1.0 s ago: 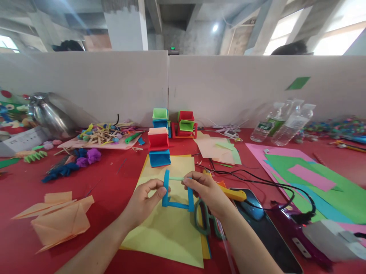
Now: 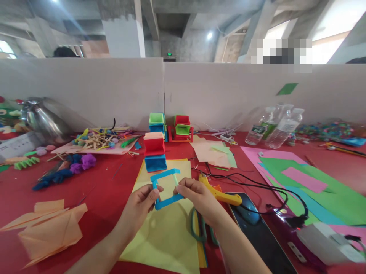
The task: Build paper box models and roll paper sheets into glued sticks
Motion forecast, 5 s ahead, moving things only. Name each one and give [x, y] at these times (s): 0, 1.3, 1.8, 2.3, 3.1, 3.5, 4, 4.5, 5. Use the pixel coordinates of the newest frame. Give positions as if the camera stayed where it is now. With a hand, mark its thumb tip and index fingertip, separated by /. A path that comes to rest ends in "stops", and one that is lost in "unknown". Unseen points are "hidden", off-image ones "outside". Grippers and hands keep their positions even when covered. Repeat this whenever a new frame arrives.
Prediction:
blue paper stick frame with green crossbar: [168, 189] [80, 183] [62, 205] [52, 203] [27, 222] stops
peach paper sheet folded into a strip: [205, 151] [205, 151] [205, 151] [205, 151] [202, 150] [177, 180] [158, 195] [159, 202] [159, 201]
left hand: [160, 188]/[162, 192] [53, 198]/[55, 200] [14, 223]/[22, 212] [15, 209]/[8, 191] [170, 236]/[175, 201] [173, 216]/[171, 178] [152, 208]/[163, 208] [155, 219]/[156, 219] [154, 213]/[153, 218]
right hand: [176, 185]/[178, 194] [177, 184]/[176, 185] [173, 183]/[173, 185] [178, 181]/[177, 182] [209, 151]/[213, 150] [182, 201]/[178, 204] [188, 212]/[176, 206] [180, 211]/[175, 210] [178, 212]/[178, 214]

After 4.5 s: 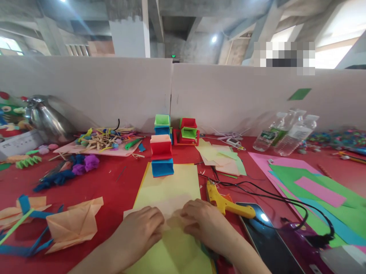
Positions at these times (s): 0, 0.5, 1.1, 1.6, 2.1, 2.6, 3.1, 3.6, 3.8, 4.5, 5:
peach paper sheet folded into a strip: [166, 211] [166, 210] [165, 209] [165, 209] [162, 212] [161, 209] [159, 209] [157, 208] [157, 210] [159, 214] [161, 214]
left hand: [160, 230]/[162, 230] [160, 223]/[158, 229] [147, 218]/[146, 228] [148, 218]/[149, 225] [148, 228]/[148, 232] [147, 221]/[143, 229] [146, 225]/[152, 225] [148, 227]/[158, 221] [147, 227]/[155, 225] [145, 227]/[154, 225] [140, 230]/[145, 234]
right hand: [188, 223]/[183, 221] [186, 223]/[185, 225] [187, 212]/[188, 220] [184, 213]/[183, 218] [178, 225]/[177, 227] [180, 214]/[183, 222] [177, 215]/[176, 219] [172, 220]/[173, 225] [173, 221]/[173, 226] [175, 225]/[177, 228] [181, 225]/[180, 230]

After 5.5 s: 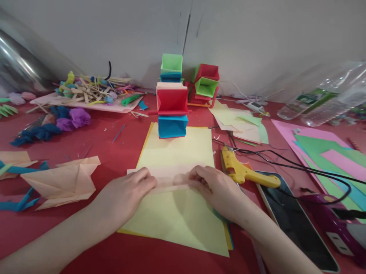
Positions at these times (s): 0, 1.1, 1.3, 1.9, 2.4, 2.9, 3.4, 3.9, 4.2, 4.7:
peach paper sheet folded into a strip: [169, 179] [168, 179] [168, 179] [169, 180] [170, 179] [169, 177] [171, 178] [171, 176] [172, 172] [173, 174]
left hand: [145, 186]/[149, 193] [129, 194]/[144, 195] [136, 191]/[144, 195] [145, 190]/[144, 196] [145, 180]/[145, 185] [146, 181]/[144, 189] [140, 179]/[144, 186] [146, 176]/[145, 182] [144, 172]/[146, 178] [148, 170]/[149, 174]
right hand: [193, 180]/[190, 183] [191, 182]/[189, 187] [193, 180]/[191, 186] [191, 186]/[192, 190] [194, 178]/[193, 182] [195, 177]/[195, 183] [197, 174]/[195, 180] [198, 172]/[194, 176] [203, 172]/[195, 177] [200, 171]/[198, 175]

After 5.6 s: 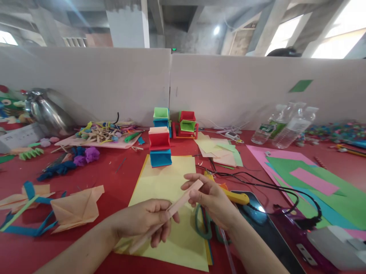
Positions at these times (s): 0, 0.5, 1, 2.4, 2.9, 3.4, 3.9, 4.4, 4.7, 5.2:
peach paper sheet folded into a strip: [170, 212] [178, 204] [174, 209] [177, 207] [174, 202] [169, 206] [167, 210] [168, 214] stops
left hand: [175, 213]/[178, 222] [178, 206]/[178, 222] [175, 203]/[173, 223] [178, 207]/[179, 222] [175, 210]/[166, 220] [167, 207]/[168, 222] [158, 211]/[153, 218] [155, 219]/[162, 218] [158, 217]/[161, 220] [158, 216]/[157, 222]
right hand: [188, 192]/[185, 179] [185, 190]/[189, 194] [186, 191]/[184, 185] [182, 198]/[183, 193] [184, 195]/[180, 191] [187, 190]/[186, 184] [183, 205]/[180, 208] [179, 207]/[175, 212] [174, 215]/[175, 220] [173, 214]/[174, 216]

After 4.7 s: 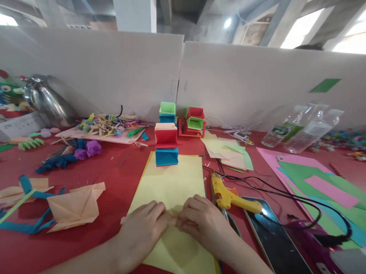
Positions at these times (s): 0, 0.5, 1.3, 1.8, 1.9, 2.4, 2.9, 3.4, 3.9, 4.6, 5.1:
peach paper sheet folded into a strip: [171, 220] [170, 219] [169, 229] [170, 218] [170, 217] [174, 214] [177, 201] [174, 205] [174, 199] [185, 183] [182, 186]
left hand: [162, 221]/[165, 224] [161, 220]/[160, 226] [170, 232]/[159, 238] [164, 219]/[155, 222] [164, 220]/[155, 223] [166, 212]/[163, 215] [168, 198]/[166, 202] [168, 203]/[167, 208] [167, 197]/[164, 205] [165, 184]/[163, 195] [158, 179]/[163, 180]
right hand: [180, 222]/[181, 226] [179, 220]/[179, 221] [174, 229]/[182, 237] [179, 222]/[182, 223] [180, 221]/[182, 222] [185, 214]/[189, 220] [187, 201]/[186, 208] [184, 204]/[184, 210] [185, 200]/[183, 205] [213, 180]/[212, 183] [220, 195]/[218, 200]

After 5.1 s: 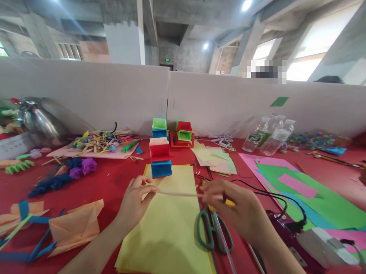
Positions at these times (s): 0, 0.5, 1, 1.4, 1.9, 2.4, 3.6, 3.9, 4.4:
peach paper sheet folded into a strip: [176, 194] [163, 215] [163, 220] [165, 226] [168, 219] [168, 213] [171, 227] [172, 226] [173, 220]
left hand: [155, 190]/[159, 191] [153, 185]/[160, 179] [167, 198]/[165, 183] [167, 200]/[172, 196] [164, 199]/[172, 195] [163, 197]/[170, 191] [155, 186]/[157, 188] [167, 197]/[166, 196] [163, 193]/[165, 193]

